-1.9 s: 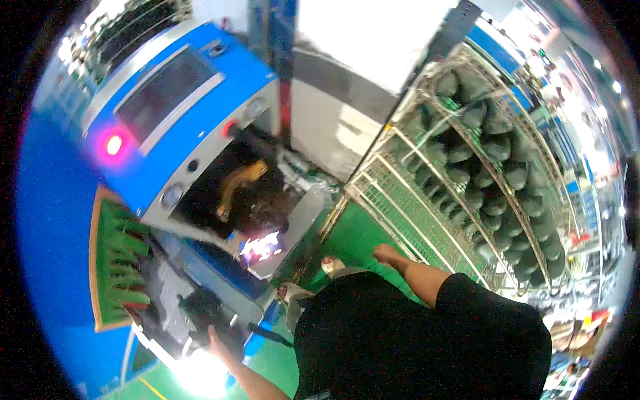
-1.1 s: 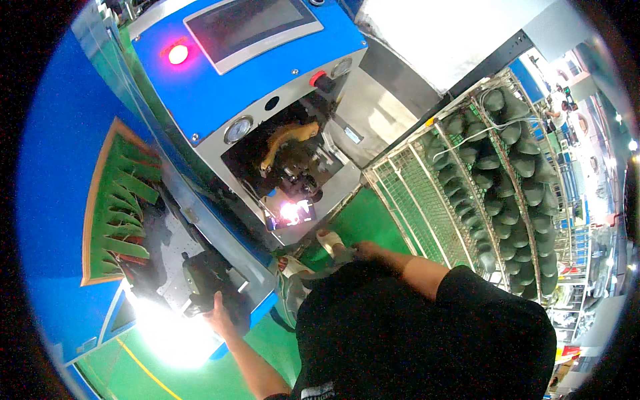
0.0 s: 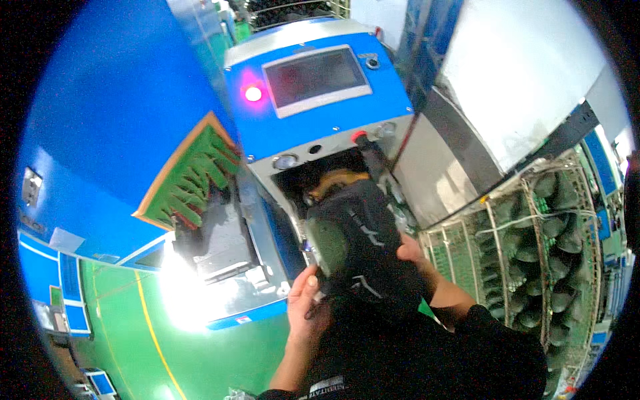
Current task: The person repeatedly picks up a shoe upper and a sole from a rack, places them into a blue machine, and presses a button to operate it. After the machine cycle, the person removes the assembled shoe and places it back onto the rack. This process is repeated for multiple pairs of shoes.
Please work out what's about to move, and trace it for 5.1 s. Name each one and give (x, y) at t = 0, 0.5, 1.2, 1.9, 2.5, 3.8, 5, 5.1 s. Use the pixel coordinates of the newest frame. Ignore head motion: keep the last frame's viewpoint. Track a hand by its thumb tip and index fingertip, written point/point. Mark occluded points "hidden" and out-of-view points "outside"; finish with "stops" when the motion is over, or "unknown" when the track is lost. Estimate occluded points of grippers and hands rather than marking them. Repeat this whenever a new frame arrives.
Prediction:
black sneaker: (368, 250) (410, 256) (422, 269) (391, 244) hidden hidden (387, 271) (388, 271)
green shoe last: (328, 243) (380, 240) (405, 244) hidden hidden hidden (361, 241) (361, 241)
green shoe last: hidden hidden hidden (577, 266) (577, 266) (568, 291) hidden hidden
left hand: (314, 279)/(314, 265) (348, 289)/(351, 283) (227, 259)/(238, 264) unknown
right hand: (391, 247)/(373, 227) (429, 273)/(423, 244) (430, 273)/(422, 249) (410, 267)/(405, 230) (564, 305)/(571, 325) (553, 319)/(559, 324) (411, 273)/(405, 258) (420, 272)/(403, 259)

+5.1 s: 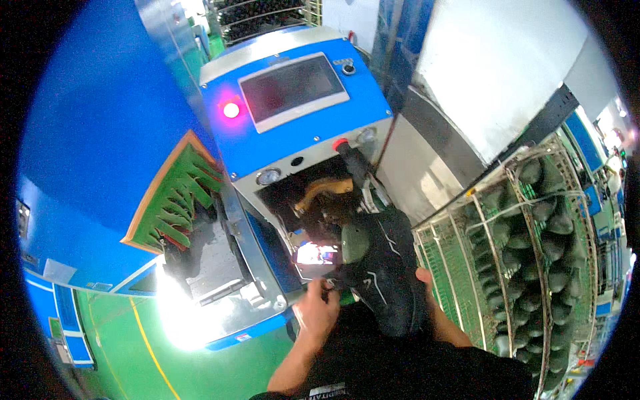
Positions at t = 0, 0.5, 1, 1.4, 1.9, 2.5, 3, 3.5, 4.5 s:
black sneaker: (385, 270) (397, 264) (396, 257) (392, 254) (406, 250) (414, 255) (416, 258) (410, 262) (382, 248)
green shoe last: (355, 243) (362, 239) (366, 221) (370, 216) (384, 214) (390, 221) (392, 224) (386, 230) (363, 217)
left hand: (328, 287)/(319, 278) (337, 263)/(328, 267) (286, 262)/(271, 252) (341, 274)/(341, 268) (366, 261)/(367, 254) (377, 267)/(372, 261) (378, 273)/(371, 263) (374, 277)/(371, 273) (346, 263)/(343, 253)
right hand: (417, 268)/(398, 256) (417, 251)/(400, 239) (420, 255)/(402, 236) (424, 253)/(404, 241) (434, 243)/(411, 232) (439, 252)/(431, 230) (437, 260)/(441, 234) (435, 260)/(427, 241) (412, 246)/(397, 240)

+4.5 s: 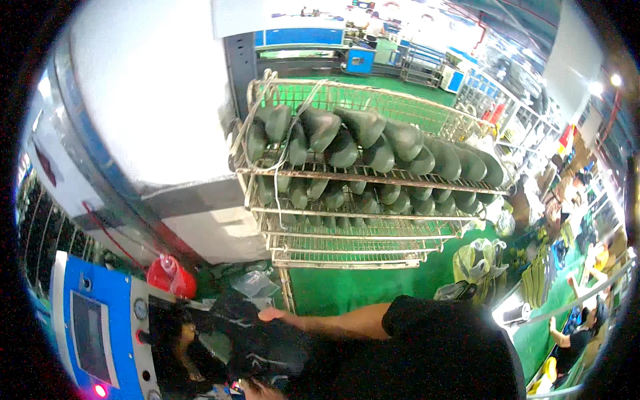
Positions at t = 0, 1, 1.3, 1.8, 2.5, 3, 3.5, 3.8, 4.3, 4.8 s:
black sneaker: (252, 340) (246, 323) (247, 325) (241, 337) (253, 342) (265, 317) (272, 332) (277, 333) (281, 326) (284, 315)
green shoe last: (215, 345) (206, 316) (212, 325) (203, 340) (210, 347) (224, 315) (226, 333) (231, 331) (237, 323) (247, 320)
green shoe last: (366, 200) (366, 200) (366, 200) (366, 200) (366, 200) (366, 200) (363, 191) (376, 210) (369, 198) hidden
left hand: (254, 376)/(244, 373) (238, 361)/(237, 364) (257, 370)/(259, 379) (211, 373)/(204, 365) (239, 378)/(241, 392) (247, 353)/(243, 369) (253, 363)/(250, 373) (257, 362)/(254, 369) (263, 359)/(258, 372) (288, 360)/(273, 376)
right hand: (260, 314)/(252, 321) (262, 298)/(249, 299) (264, 302)/(250, 310) (253, 312)/(239, 322) (256, 312)/(246, 323) (347, 197)/(369, 187) (361, 198)/(365, 200) (387, 233)/(386, 229) (370, 219)/(369, 208) (292, 295)/(276, 303)

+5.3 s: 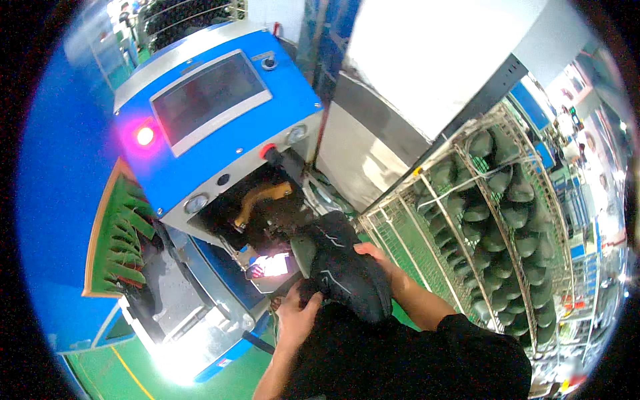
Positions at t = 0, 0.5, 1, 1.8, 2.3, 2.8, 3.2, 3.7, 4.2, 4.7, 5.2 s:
black sneaker: (342, 268) (314, 229) (296, 232) (278, 219) (284, 228) (282, 232) (318, 284) (337, 324) (328, 310) (370, 290) (398, 284)
green shoe last: (303, 252) hidden hidden hidden hidden hidden (226, 248) (226, 248) (352, 264) (494, 279) (540, 296)
left hand: (319, 294)/(310, 285) (302, 260)/(306, 257) (291, 266)/(297, 259) (282, 303)/(288, 303) (267, 255)/(259, 244) (283, 192)/(273, 195) (285, 292)/(284, 281) (318, 316)/(324, 317) (332, 329)/(312, 323) (372, 310)/(354, 293) (413, 288)/(384, 275)
right hand: (355, 248)/(338, 244) (291, 236)/(298, 188) (279, 245)/(277, 198) (275, 239)/(271, 197) (285, 257)/(289, 212) (277, 258)/(281, 218) (336, 302)/(339, 283) (329, 286)/(336, 261) (395, 287)/(366, 271) (459, 306)/(456, 319) (518, 318)/(519, 304)

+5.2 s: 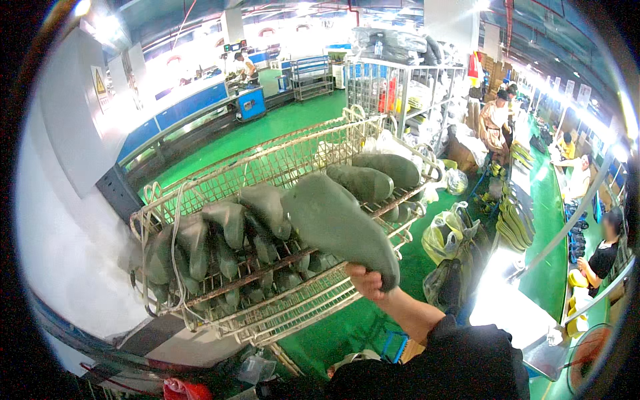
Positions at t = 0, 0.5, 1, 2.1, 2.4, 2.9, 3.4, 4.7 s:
black sneaker: (295, 390) outside outside hidden hidden hidden hidden hidden
green shoe last: (338, 228) (307, 191) hidden hidden hidden hidden hidden hidden
right hand: (368, 246)/(345, 255) (331, 214)/(326, 228) (246, 371)/(248, 374) unknown

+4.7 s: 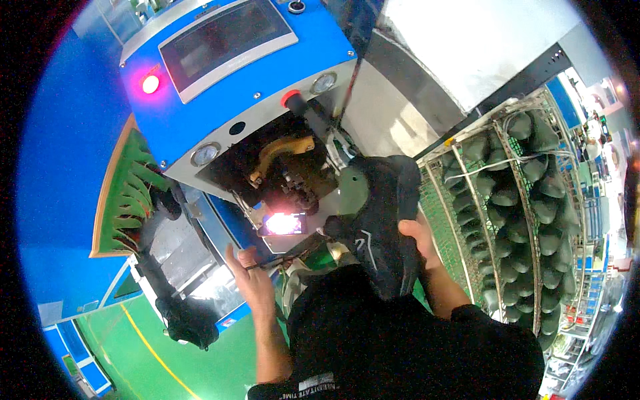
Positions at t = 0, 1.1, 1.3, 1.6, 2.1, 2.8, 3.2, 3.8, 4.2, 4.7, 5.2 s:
black sneaker with last inside: (380, 222) (377, 235) (376, 235) (372, 233) (375, 231) (370, 243) (371, 241) (363, 234) (358, 222) (353, 208) (336, 194)
left hand: (252, 252)/(240, 243) (340, 256)/(337, 250) (337, 256)/(332, 251) (337, 259)/(332, 254) (337, 256)/(336, 246) (336, 257)/(333, 250) (345, 266)/(338, 281) (330, 252)/(325, 251) (335, 263)/(334, 261) (331, 262)/(333, 253) (329, 248)/(329, 238)
right hand: (403, 224)/(392, 197) (392, 238)/(400, 198) (391, 242)/(401, 196) (392, 235)/(391, 203) (394, 213)/(371, 218) (390, 216)/(362, 218) (392, 221)/(363, 221) (377, 220)/(357, 224) (370, 213)/(370, 182) (361, 205)/(364, 160) (327, 194)/(330, 145)

